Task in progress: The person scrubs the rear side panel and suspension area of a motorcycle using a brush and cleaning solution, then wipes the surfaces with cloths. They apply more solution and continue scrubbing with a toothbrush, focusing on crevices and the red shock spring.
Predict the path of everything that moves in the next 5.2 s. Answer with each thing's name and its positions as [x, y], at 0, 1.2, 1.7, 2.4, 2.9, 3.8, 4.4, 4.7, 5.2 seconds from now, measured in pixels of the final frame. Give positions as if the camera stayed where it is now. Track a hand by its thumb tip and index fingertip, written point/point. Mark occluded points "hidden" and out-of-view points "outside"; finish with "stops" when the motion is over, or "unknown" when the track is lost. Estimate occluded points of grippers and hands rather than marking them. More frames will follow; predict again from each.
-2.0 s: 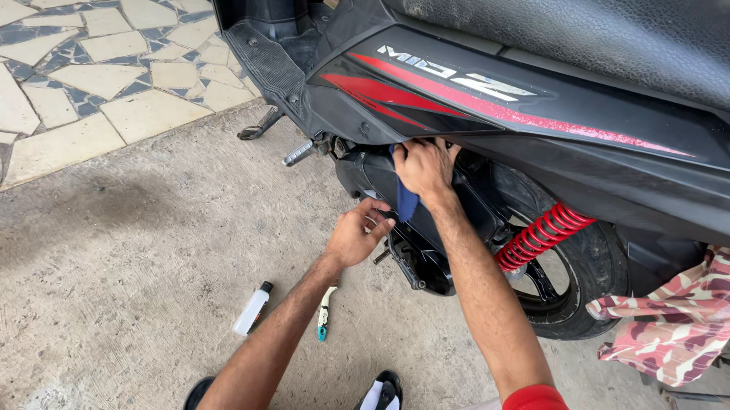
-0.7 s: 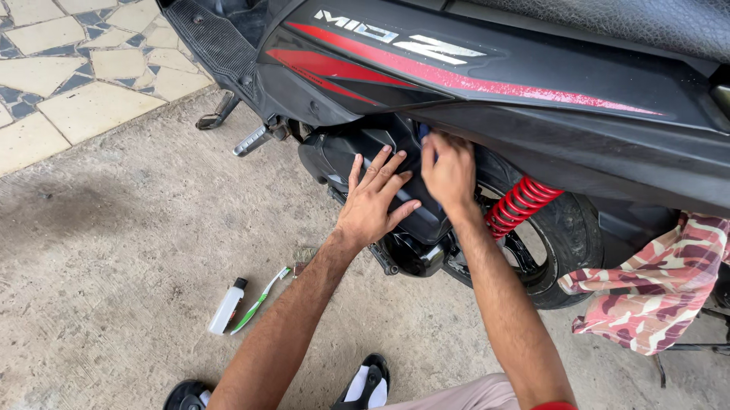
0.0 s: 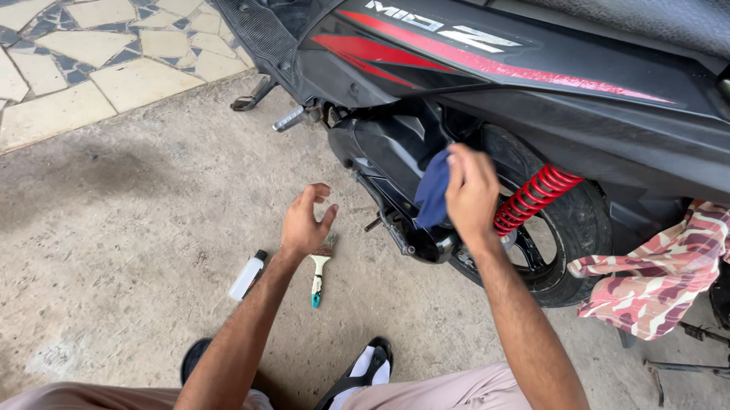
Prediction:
dark blue cloth: [432, 191] [322, 269] [319, 277] stops
small white bottle with black cap: [248, 277] [265, 256] [290, 192] [315, 173] [345, 148] [303, 183] [308, 185] [310, 176] [309, 183]
left hand: [337, 207]/[326, 190] [270, 276]/[257, 256] [300, 215]/[285, 187] [277, 180]/[273, 167] [272, 174]/[268, 158] [281, 175]/[280, 164] [287, 177]/[285, 167] [284, 177]/[280, 163] [287, 179]/[285, 169]
right hand: [454, 158]/[454, 147] [318, 264]/[317, 250] [293, 211]/[293, 189] [327, 168]/[319, 172] [364, 150]/[353, 148] [313, 184]/[310, 184] [316, 182]/[311, 180] [316, 179]/[317, 176] [312, 187]/[312, 178]

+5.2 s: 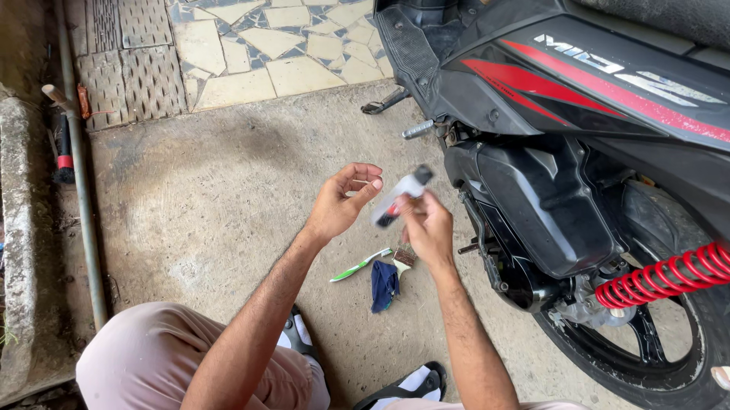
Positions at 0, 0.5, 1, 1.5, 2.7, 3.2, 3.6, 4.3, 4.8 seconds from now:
small white bottle with black cap: [401, 196] [397, 194] [407, 191] [384, 203] [369, 218] [518, 189] [604, 204] [604, 181] [613, 186]
left hand: [379, 186]/[379, 176] [383, 187]/[383, 177] [379, 188]/[378, 176] [390, 197]/[389, 176] [353, 179]/[378, 199] [450, 185]/[458, 190] [492, 205]/[489, 208] [519, 220]/[512, 222] [519, 222]/[514, 223]
right hand: [400, 199]/[401, 190] [395, 199]/[395, 188] [411, 193]/[409, 183] [372, 217]/[394, 196] [357, 238]/[368, 217] [501, 197]/[538, 177] [588, 221]/[628, 199] [595, 198]/[622, 173] [600, 200]/[634, 183]

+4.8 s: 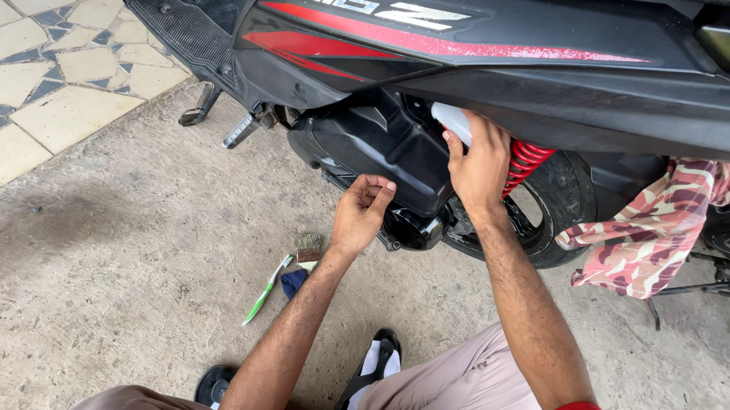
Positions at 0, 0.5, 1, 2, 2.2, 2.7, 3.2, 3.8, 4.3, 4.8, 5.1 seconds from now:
small white bottle with black cap: [452, 121] [460, 138] [442, 150] [359, 143] [367, 149] [436, 191] [465, 190] [379, 220] [259, 230] [234, 252] [228, 250]
green and white toothbrush: [267, 290] [267, 290] [267, 290] [267, 290] [267, 290] [267, 290] [267, 290] [267, 290] [267, 290] [277, 282] [278, 280]
left hand: [391, 187]/[389, 188] [394, 190]/[391, 190] [388, 191]/[387, 191] [374, 195]/[371, 195] [373, 197]/[371, 197] [397, 216]/[394, 216] [399, 222]/[398, 221] [393, 216]/[382, 183] [284, 228]/[272, 215] [257, 260]/[244, 243] [254, 257]/[234, 242]
right hand: [447, 137]/[466, 112] [457, 153]/[475, 133] [445, 165]/[456, 142] [381, 146]/[379, 126] [390, 153]/[390, 132] [447, 194]/[455, 174] [467, 190]/[479, 172] [416, 215]/[407, 203] [310, 266]/[306, 264] [279, 276]/[292, 288] [282, 273]/[287, 283]

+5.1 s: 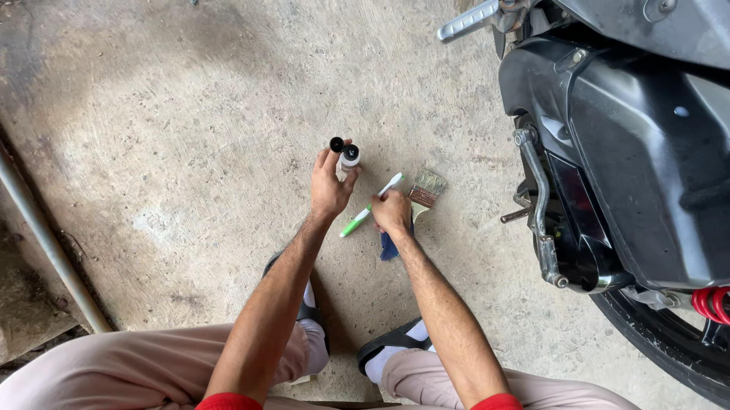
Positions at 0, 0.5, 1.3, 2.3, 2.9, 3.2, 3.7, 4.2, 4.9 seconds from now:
green and white toothbrush: [371, 206] [402, 215] [445, 251] [482, 336] [468, 294] [484, 276] [453, 266] [429, 266] [452, 264]
left hand: [360, 168]/[348, 141] [357, 171]/[345, 148] [365, 187]/[354, 154] [422, 184]/[418, 163] [396, 238]/[396, 204] [398, 227]/[394, 210] [382, 172]/[425, 189] [379, 181]/[401, 197] [399, 185]/[409, 195]
right hand: [374, 196]/[374, 208] [404, 191]/[394, 191] [432, 196]/[410, 185] [446, 235]/[413, 236] [443, 245]/[438, 244] [457, 241]/[454, 232] [441, 246]/[441, 234] [424, 244]/[426, 230] [439, 241]/[444, 233]

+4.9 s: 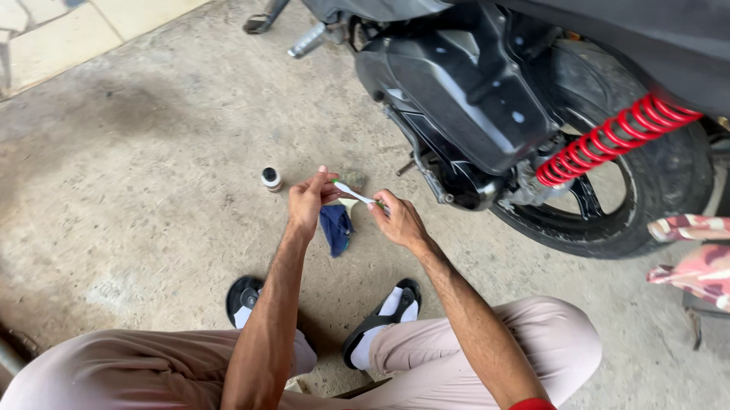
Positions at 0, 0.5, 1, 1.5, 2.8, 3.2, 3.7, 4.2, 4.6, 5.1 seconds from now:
green and white toothbrush: [370, 202] [406, 221] [485, 239] [530, 247] [567, 220] [610, 198] [602, 207] [602, 194] [601, 186] [593, 215]
left hand: [322, 169]/[336, 178] [359, 181]/[358, 179] [392, 197]/[386, 197] [420, 214]/[412, 213] [423, 221]/[416, 218] [422, 222]/[416, 218] [431, 223]/[426, 220] [441, 213]/[436, 208] [452, 216]/[442, 215] [482, 235]/[477, 230]
right hand: [371, 206]/[375, 200] [405, 228]/[407, 224] [484, 246]/[485, 252] [524, 244]/[530, 245] [575, 209]/[564, 207] [600, 195]/[611, 195] [595, 209]/[600, 214] [594, 195]/[599, 200] [594, 184]/[605, 183] [589, 217]/[595, 220]

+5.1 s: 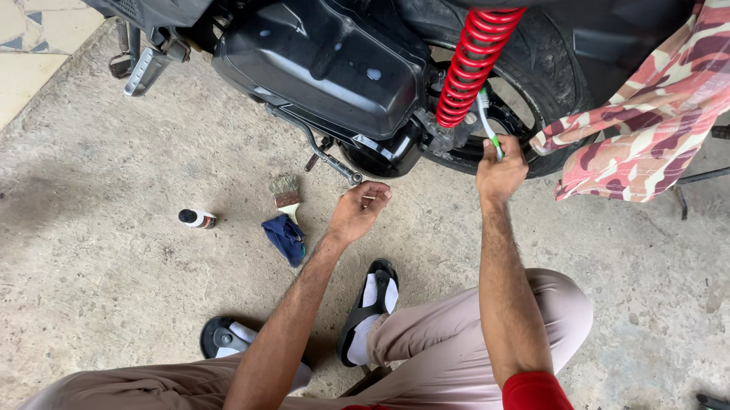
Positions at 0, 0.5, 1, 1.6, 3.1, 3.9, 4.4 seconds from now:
green and white toothbrush: [492, 134] [490, 117] [360, 198] [281, 203] [394, 87] [369, 76] [375, 60]
left hand: [388, 198]/[387, 194] [390, 199]/[386, 201] [273, 154]/[322, 132] [145, 166]/[209, 118] [213, 132]/[252, 113] [307, 126]/[276, 75] [309, 127]/[265, 69]
right hand: [489, 139]/[496, 139] [486, 120]/[491, 121] [362, 220]/[358, 215] [292, 217]/[291, 209] [405, 109]/[402, 80] [384, 94]/[378, 66] [391, 81]/[383, 51]

